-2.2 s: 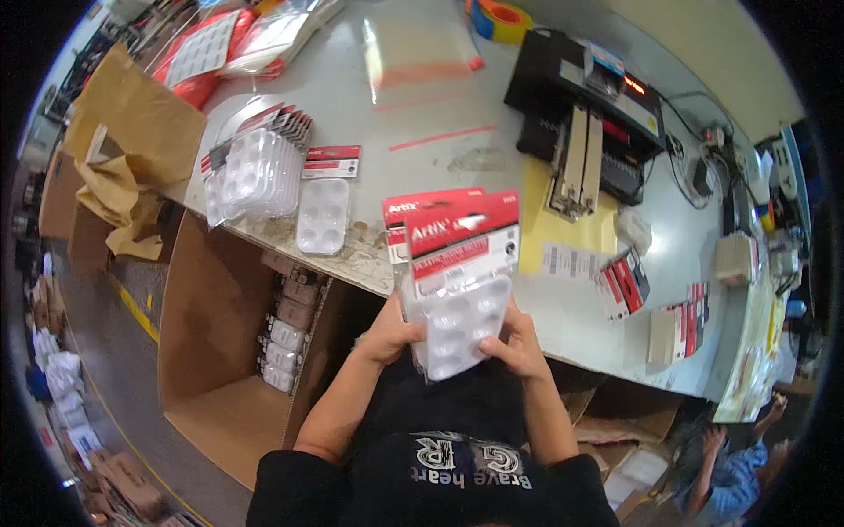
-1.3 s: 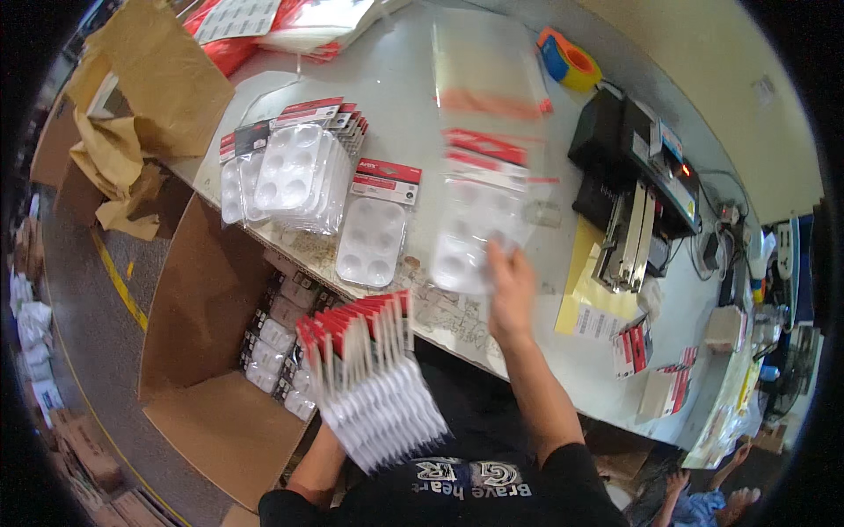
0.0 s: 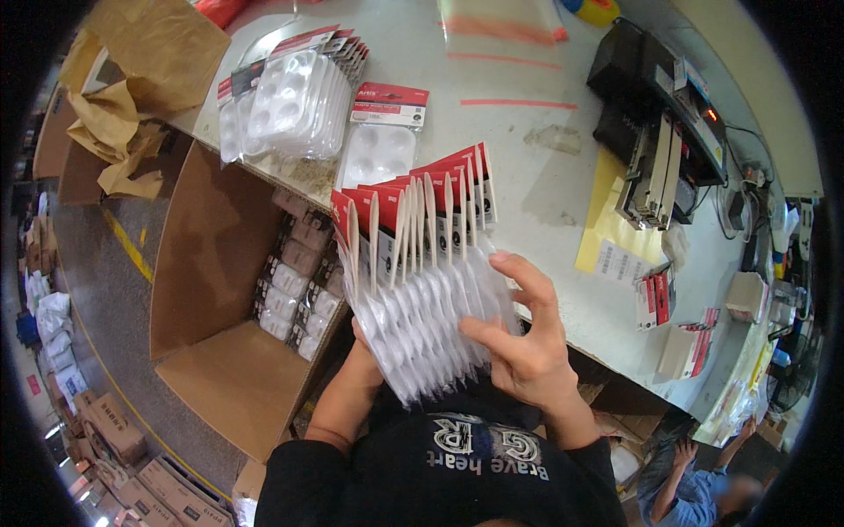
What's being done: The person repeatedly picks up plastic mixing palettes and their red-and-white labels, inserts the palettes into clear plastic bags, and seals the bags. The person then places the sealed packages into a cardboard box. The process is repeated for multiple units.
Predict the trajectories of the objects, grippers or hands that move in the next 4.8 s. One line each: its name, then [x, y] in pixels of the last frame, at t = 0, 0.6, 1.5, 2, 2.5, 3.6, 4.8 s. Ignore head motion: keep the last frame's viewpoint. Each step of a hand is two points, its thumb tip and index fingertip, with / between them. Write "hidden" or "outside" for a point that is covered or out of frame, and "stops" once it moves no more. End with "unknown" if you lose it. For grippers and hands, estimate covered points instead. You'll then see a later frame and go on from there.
stack of packaged white palettes: [425, 290] [437, 281] [425, 278] [385, 276] [387, 286] [483, 344] [476, 334]
clear plastic bag with red strip: [514, 76] [514, 76] [514, 76] [496, 116] [498, 138] [509, 204] [488, 187]
left hand: [399, 297]/[425, 255] [411, 303]/[439, 258] [402, 308]/[429, 255] [368, 323]/[390, 264] [359, 342]/[382, 272] [465, 404]/[425, 278] [466, 384]/[452, 308]
right hand: [483, 338]/[471, 324] [476, 344]/[464, 333] [470, 372]/[466, 307] [489, 164]/[499, 134] [505, 167]/[508, 167] [523, 282]/[524, 275] [482, 324]/[488, 301]

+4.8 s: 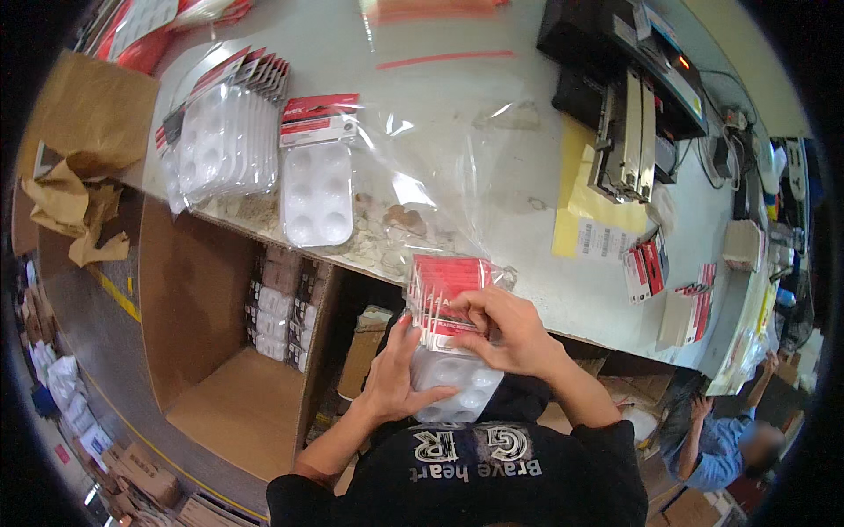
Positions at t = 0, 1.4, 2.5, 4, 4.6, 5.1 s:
stack of packaged white palettes: [452, 345] [461, 347] [466, 378] [567, 243] [525, 201] [472, 185]
clear plastic bag with red strip: [435, 191] [479, 217] [516, 345] [621, 232] [532, 200] [469, 201]
left hand: [453, 393]/[423, 323] [442, 369]/[395, 304] [440, 427]/[408, 347] [537, 341]/[449, 208] [487, 282]/[425, 212] [453, 232]/[433, 210]
right hand: [456, 335]/[458, 312] [480, 337]/[485, 332] [479, 399]/[470, 359] [571, 301]/[555, 217] [514, 258]/[492, 222] [454, 268]/[464, 231]

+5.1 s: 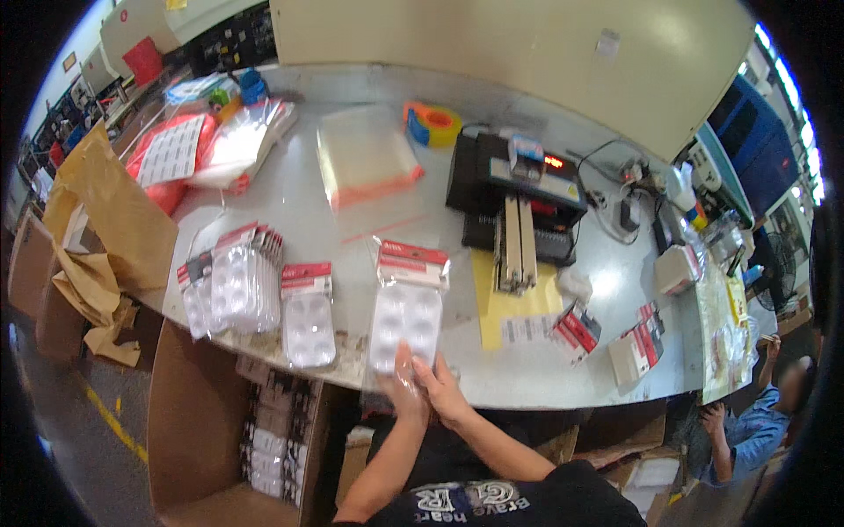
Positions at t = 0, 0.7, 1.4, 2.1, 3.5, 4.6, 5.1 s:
stack of packaged white palettes: [407, 310] [415, 313] [415, 313] [415, 313] [448, 448] [421, 344] [415, 295]
clear plastic bag with red strip: [406, 319] [419, 331] [411, 333] [419, 331] [450, 448] [421, 344] [417, 298]
white barcode sticker: [510, 331] [510, 331] [510, 331] [510, 331] [510, 331] [510, 331] [488, 351]
left hand: [405, 348]/[391, 338] [400, 404]/[395, 405] [388, 406]/[382, 415] [393, 409]/[383, 417] [371, 443]/[373, 447] [473, 386]/[444, 329] [452, 415]/[450, 425]
right hand: [410, 372]/[418, 351] [427, 412]/[432, 401] [473, 447]/[480, 429] [399, 428]/[398, 406] [523, 412]/[517, 416] [421, 415]/[410, 406] [507, 375]/[510, 347]

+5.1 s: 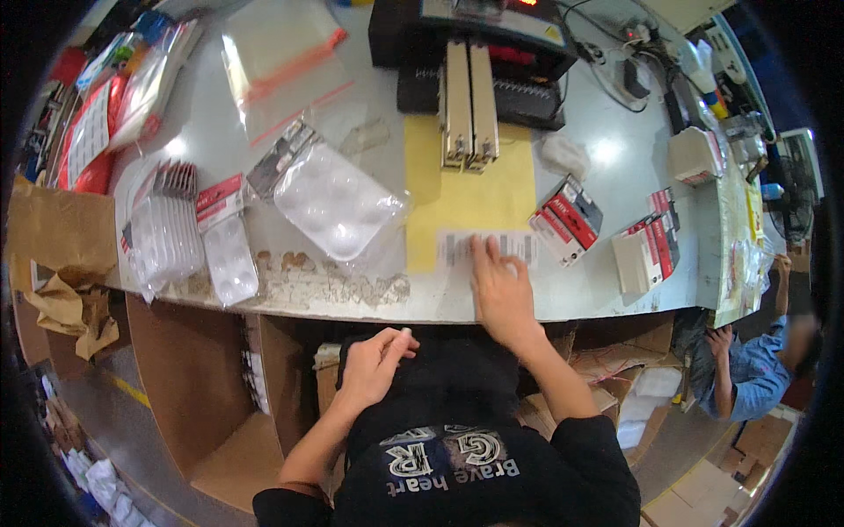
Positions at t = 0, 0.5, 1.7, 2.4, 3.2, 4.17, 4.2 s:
stack of packaged white palettes: [327, 194] [327, 194] [327, 194] [339, 191] [284, 333] hidden hidden
clear plastic bag with red strip: [332, 198] [332, 198] [332, 198] [340, 191] [285, 333] hidden hidden
yellow barcode label sheet: [471, 198] [449, 264] [438, 208] stops
white barcode sticker: [450, 248] [425, 334] [363, 202] [354, 192] hidden hidden hidden
left hand: [407, 336]/[411, 345] [415, 328]/[410, 316] [401, 282]/[390, 278] [307, 230]/[300, 222] [295, 331]/[282, 308] [158, 236]/[146, 237] [169, 218]/[153, 221]
right hand: [480, 275]/[480, 240] [423, 318]/[410, 293] [378, 172]/[380, 167] [381, 159]/[392, 153] [358, 295]/[342, 261] [263, 251]/[298, 212] [255, 258]/[289, 209]

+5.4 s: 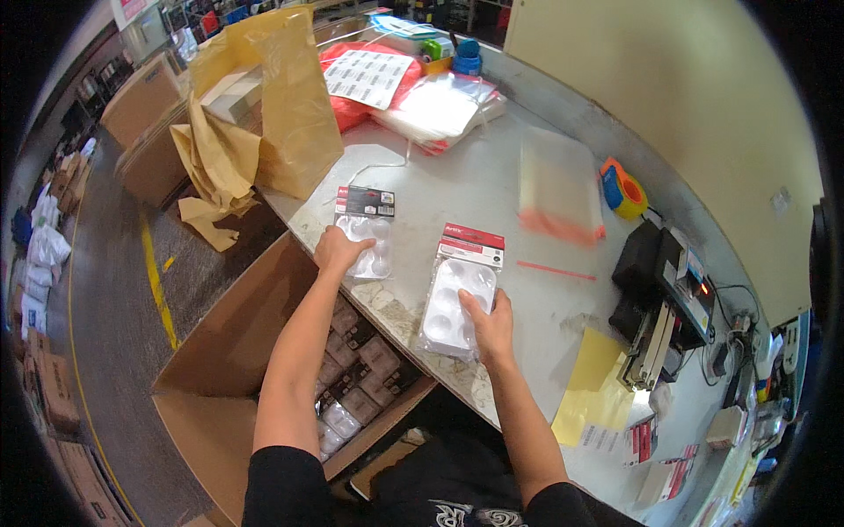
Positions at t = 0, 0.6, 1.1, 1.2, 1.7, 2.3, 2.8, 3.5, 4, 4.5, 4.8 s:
second stack of packaged white palettes: [460, 295] [458, 294] [457, 295] [458, 295] [461, 293] [458, 295] [449, 293] [489, 305] [467, 384] [480, 444] [495, 447]
packaged white palette with red and black header: [369, 237] [408, 254] [376, 208] [394, 232] [388, 260] [461, 274] [450, 284] hidden hidden hidden hidden
packaged white palette with red header: [346, 227] [398, 263] [381, 219] [397, 241] [399, 267] hidden hidden hidden hidden hidden hidden
left hand: [374, 247]/[333, 234] [416, 250]/[380, 237] [380, 236]/[349, 224] [390, 262]/[361, 242] [391, 272]/[352, 251] [472, 287]/[462, 276] [449, 289]/[454, 294] [456, 380]/[482, 325] [438, 424]/[469, 386] [463, 465]/[490, 426] unknown
right hand: [461, 294]/[475, 288] [458, 296]/[474, 288] [457, 297]/[476, 287] [458, 298]/[476, 287] [459, 298]/[478, 284] [467, 302]/[474, 282] [463, 290]/[455, 286] [469, 388]/[469, 334] [503, 445]/[533, 390] [522, 466]/[536, 452] [532, 469]/[552, 459]

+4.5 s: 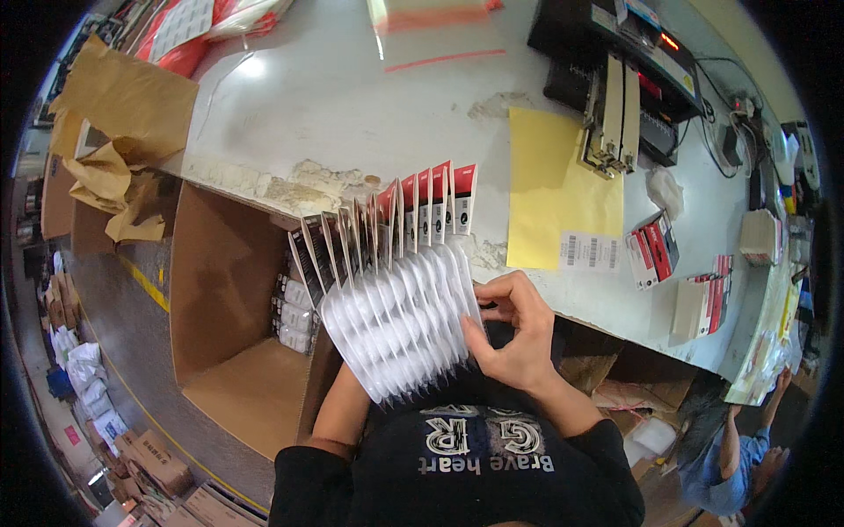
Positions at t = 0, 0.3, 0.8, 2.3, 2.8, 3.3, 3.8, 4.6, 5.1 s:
second stack of packaged white palettes: [396, 300] [415, 300] [414, 307] [431, 286] [412, 276] [343, 240] [295, 280] [310, 278] [433, 303]
packaged white palette with red and black header: hidden hidden hidden [377, 296] [380, 283] [247, 320] [225, 120] stops
clear plastic bag with red strip: [438, 25] [438, 25] [438, 25] [438, 25] [438, 25] [438, 25] [438, 25] [443, 106] [452, 155]
right hand: [466, 318]/[478, 294] [483, 318]/[493, 303] [477, 329]/[456, 331] [448, 348]/[440, 326] [425, 361]/[419, 320] [371, 339]/[342, 316] [353, 105]/[366, 96] [448, 131]/[448, 131] [455, 199]/[459, 194]

